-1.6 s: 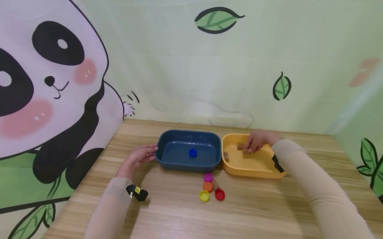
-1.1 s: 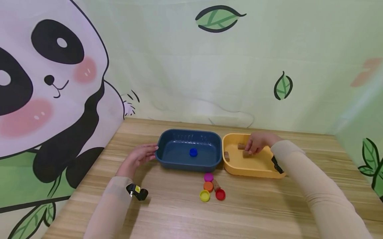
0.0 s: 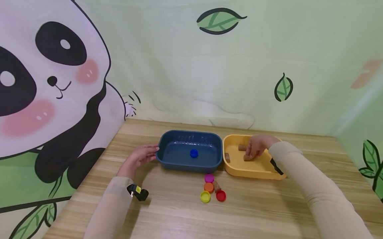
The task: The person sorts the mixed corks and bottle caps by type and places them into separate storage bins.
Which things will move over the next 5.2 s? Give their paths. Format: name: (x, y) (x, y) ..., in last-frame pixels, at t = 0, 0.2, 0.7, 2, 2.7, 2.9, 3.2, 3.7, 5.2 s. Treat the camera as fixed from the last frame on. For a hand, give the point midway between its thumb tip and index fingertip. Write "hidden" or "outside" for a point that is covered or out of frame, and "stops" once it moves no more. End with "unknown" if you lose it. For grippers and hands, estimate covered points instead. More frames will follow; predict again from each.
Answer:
right hand: (242, 154) (243, 154) (244, 153) (253, 151) (241, 167) (237, 173) (230, 180) (223, 187) (218, 189)

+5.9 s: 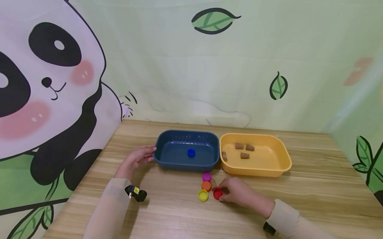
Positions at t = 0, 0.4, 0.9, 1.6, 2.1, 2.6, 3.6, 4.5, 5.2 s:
red bottle cap: (218, 194) (219, 193) (222, 191) (224, 174) (225, 162) (225, 149) (214, 130) (196, 129) (192, 135)
right hand: (214, 189) (215, 189) (218, 186) (220, 171) (221, 160) (221, 149) (211, 131) (195, 129) (191, 135)

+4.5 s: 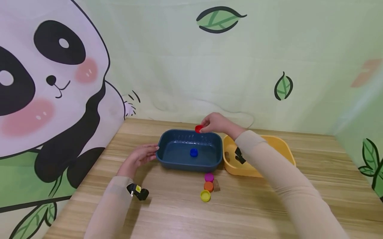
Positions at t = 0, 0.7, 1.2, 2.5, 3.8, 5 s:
red bottle cap: (199, 129) (195, 135) (193, 138) (196, 145) stops
right hand: (198, 129) (194, 135) (192, 138) (196, 144) (199, 141) (211, 132)

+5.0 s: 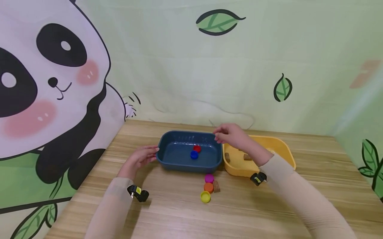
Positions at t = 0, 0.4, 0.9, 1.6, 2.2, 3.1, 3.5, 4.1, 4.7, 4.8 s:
yellow bottle cap: (205, 197) (205, 197) (205, 197) (205, 197) (204, 199) (204, 199) (204, 198) (206, 181) (209, 159) (209, 154)
right hand: (210, 133) (214, 155) (210, 184) (204, 190) (201, 192) (201, 194) (203, 193) (205, 178) (207, 156) (207, 152)

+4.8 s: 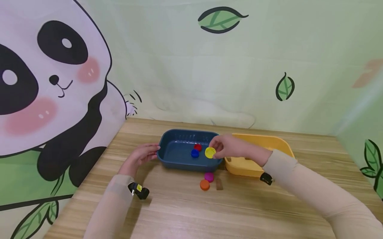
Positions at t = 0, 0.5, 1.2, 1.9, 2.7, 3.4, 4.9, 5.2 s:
yellow bottle cap: (211, 153) (210, 138) (206, 131) (202, 128) (188, 141) (185, 151) (184, 160) (185, 160)
right hand: (208, 151) (208, 137) (204, 130) (201, 129) (187, 139) (184, 148) (184, 156) (184, 155)

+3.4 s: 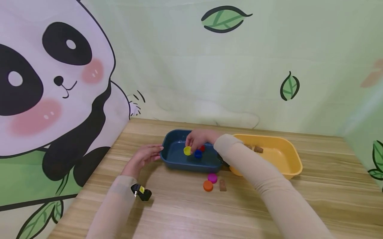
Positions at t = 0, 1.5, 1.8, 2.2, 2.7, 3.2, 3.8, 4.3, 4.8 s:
yellow bottle cap: (188, 151) (187, 160) stops
right hand: (187, 148) (187, 156) (187, 156) (188, 153) (192, 142) (198, 139) (211, 146) (224, 157) (227, 171)

